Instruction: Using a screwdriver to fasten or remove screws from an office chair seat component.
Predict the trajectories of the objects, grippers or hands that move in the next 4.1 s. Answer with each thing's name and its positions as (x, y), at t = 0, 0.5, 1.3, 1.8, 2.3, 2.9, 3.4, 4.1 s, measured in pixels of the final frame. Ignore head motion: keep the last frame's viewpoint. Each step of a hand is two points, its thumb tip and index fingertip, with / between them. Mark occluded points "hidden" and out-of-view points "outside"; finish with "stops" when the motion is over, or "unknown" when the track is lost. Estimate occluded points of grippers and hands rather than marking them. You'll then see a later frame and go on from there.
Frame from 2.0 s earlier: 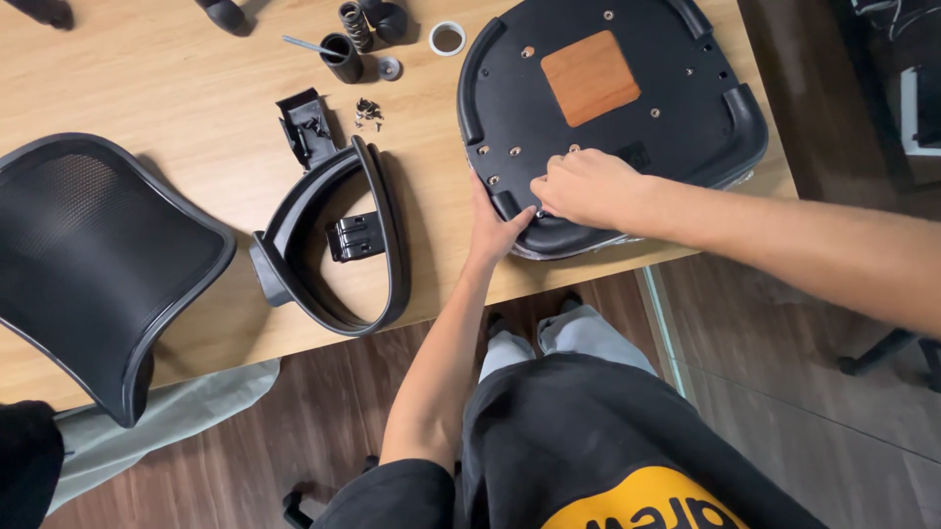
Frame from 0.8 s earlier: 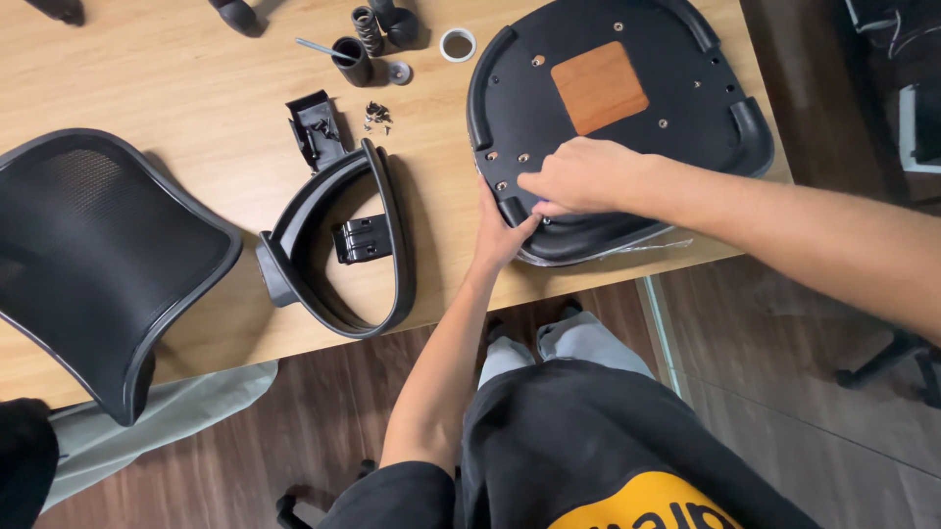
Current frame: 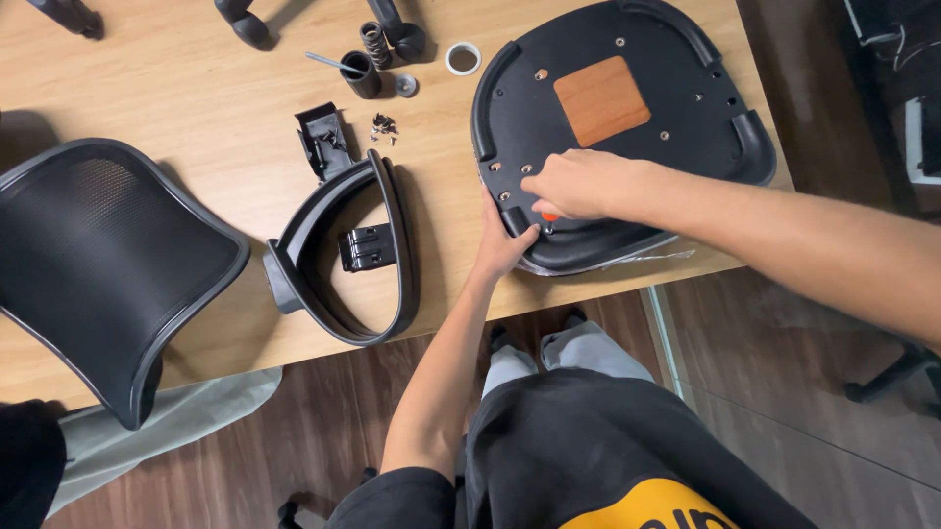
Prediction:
right hand: (539, 214)/(548, 198) (537, 225)/(532, 200) (551, 231)/(542, 212) (535, 226)/(543, 200) (554, 213)/(540, 191) (553, 214)/(557, 193) (543, 204)/(549, 180) (518, 206)/(543, 180)

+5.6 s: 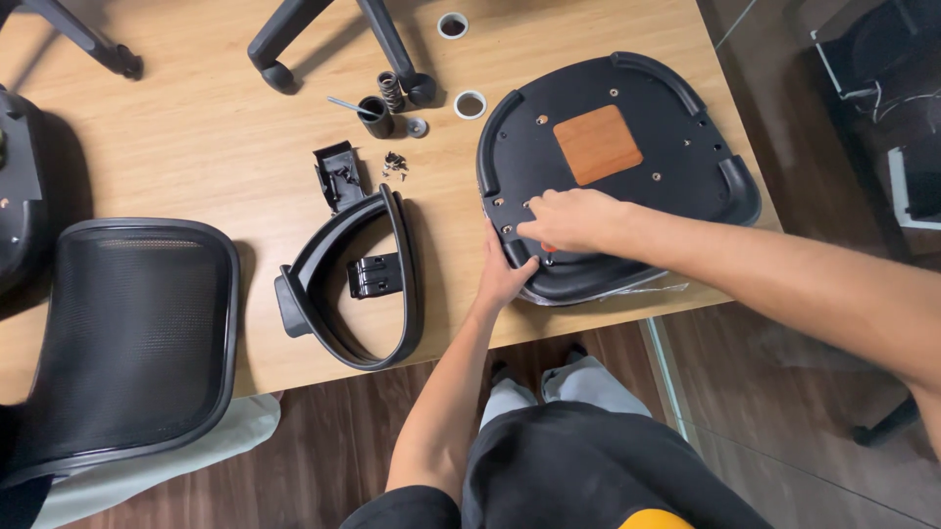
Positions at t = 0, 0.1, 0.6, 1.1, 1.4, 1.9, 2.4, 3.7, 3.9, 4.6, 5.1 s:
right hand: (546, 245)/(540, 229) (546, 250)/(538, 232) (544, 244)/(551, 219) (523, 247)/(543, 218) (548, 248)/(567, 227) (549, 249)/(557, 222) (559, 251)/(554, 231) (548, 230)/(571, 224) (552, 239)/(549, 219) (553, 232)/(563, 219) (543, 225)/(559, 210)

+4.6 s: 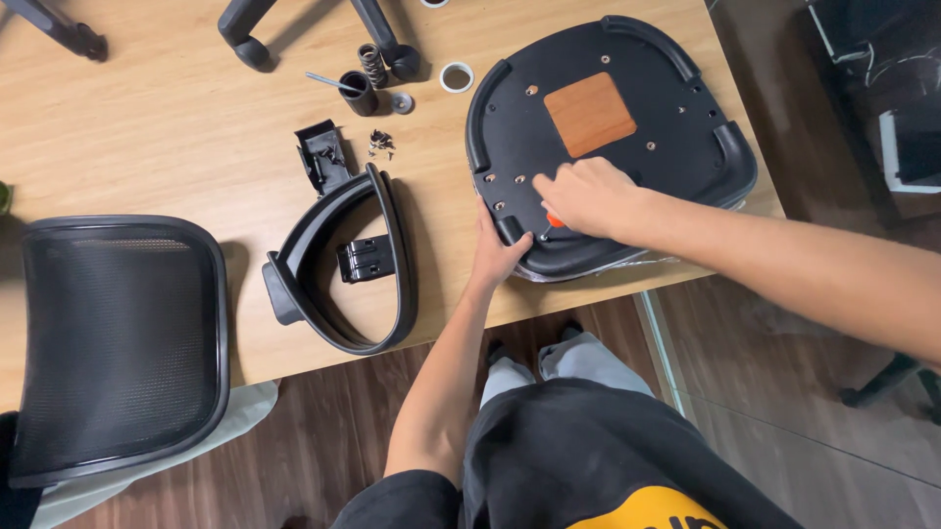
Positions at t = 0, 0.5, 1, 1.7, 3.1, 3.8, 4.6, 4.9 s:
orange and blue screwdriver: (554, 219) (552, 213) (549, 202) (527, 169) (384, 141) (389, 145) (404, 159) (414, 148)
small metal screw: (543, 237) (543, 236) (543, 230) (530, 208) hidden hidden hidden hidden
left hand: (530, 236)/(475, 196) (529, 236)/(474, 195) (526, 238)/(526, 224) (533, 214)/(528, 204) (357, 196)/(359, 195) (380, 182)/(375, 175) (421, 206)/(409, 196) (428, 164)/(415, 162)
right hand: (547, 205)/(557, 191) (536, 199)/(552, 182) (537, 220)/(525, 186) (513, 165)/(523, 136) (412, 148)/(407, 142) (422, 157)/(409, 150) (426, 166)/(414, 161) (425, 146)/(413, 139)

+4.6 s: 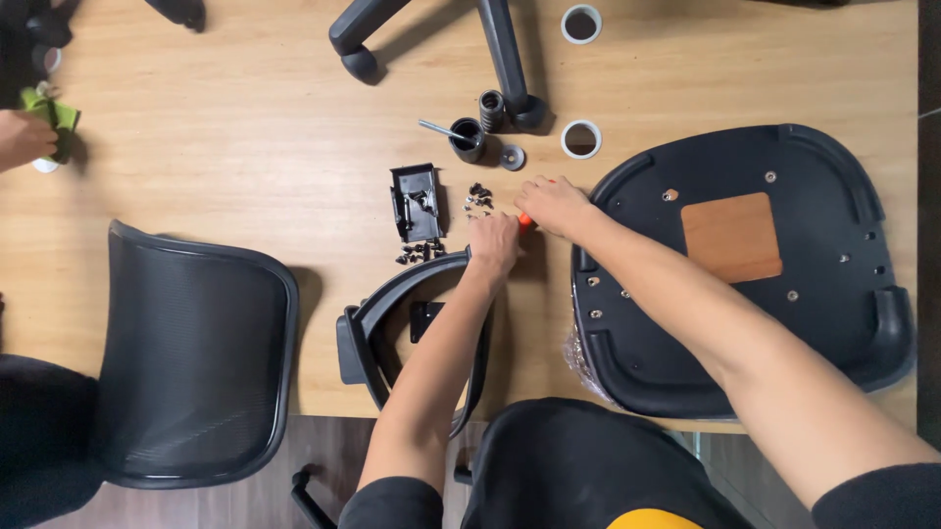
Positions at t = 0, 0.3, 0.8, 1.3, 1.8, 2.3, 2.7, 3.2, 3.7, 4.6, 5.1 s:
orange and blue screwdriver: (525, 220) (543, 221) (581, 221) stops
black plastic seat shell: (738, 270) (738, 270) (738, 270) (771, 280) (768, 274) (749, 224) (723, 220) (733, 177) (740, 118) (751, 23) (742, 31)
left hand: (519, 251)/(509, 237) (540, 214)/(526, 208) (619, 199)/(595, 176) (625, 190)/(595, 185) (634, 190)/(615, 184) (600, 128)/(575, 118) (560, 175)/(534, 172) (547, 133)/(524, 135) (539, 97)/(527, 79) (575, 60)/(570, 23) (593, 109)/(572, 62)
right hand: (537, 215)/(525, 206) (545, 201)/(534, 191) (682, 175)/(678, 159) (851, 208)/(879, 187) (871, 206)/(904, 205) (865, 153)/(890, 159) (846, 148)/(866, 160) (866, 132)/(872, 149) (906, 95)/(896, 83) (867, 88)/(890, 75) (855, 85)/(892, 84)

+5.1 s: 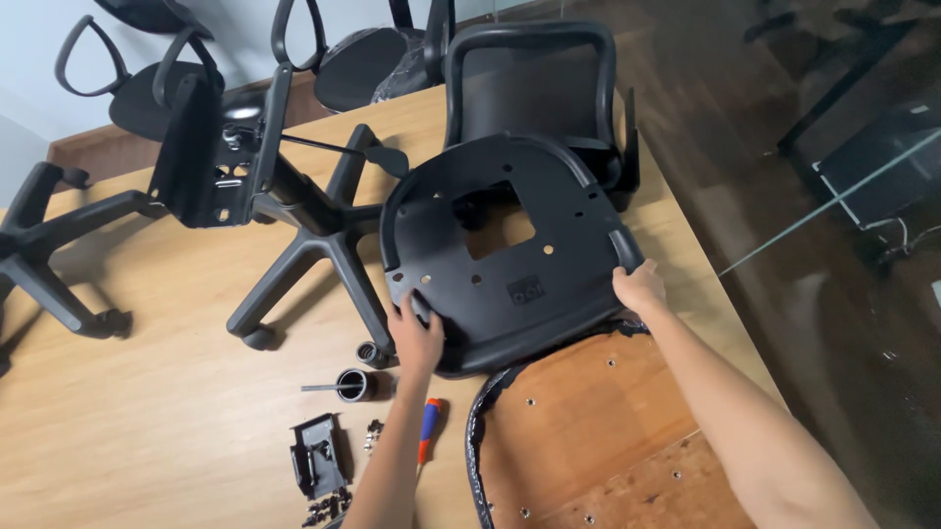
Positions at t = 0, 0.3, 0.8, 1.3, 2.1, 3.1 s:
black plastic seat shell: (509, 253) (502, 250) (511, 250) (511, 239) (503, 210) (503, 210)
left hand: (434, 314)/(410, 287) (487, 350)/(441, 310) (477, 380)/(469, 346) (474, 377)/(465, 347) (462, 357)/(459, 340) (456, 368)/(436, 351)
right hand: (620, 269)/(649, 264) (610, 267)/(618, 271) (619, 277)/(617, 273) (627, 278)/(627, 273) (604, 285)/(610, 270) (558, 366)/(572, 333)

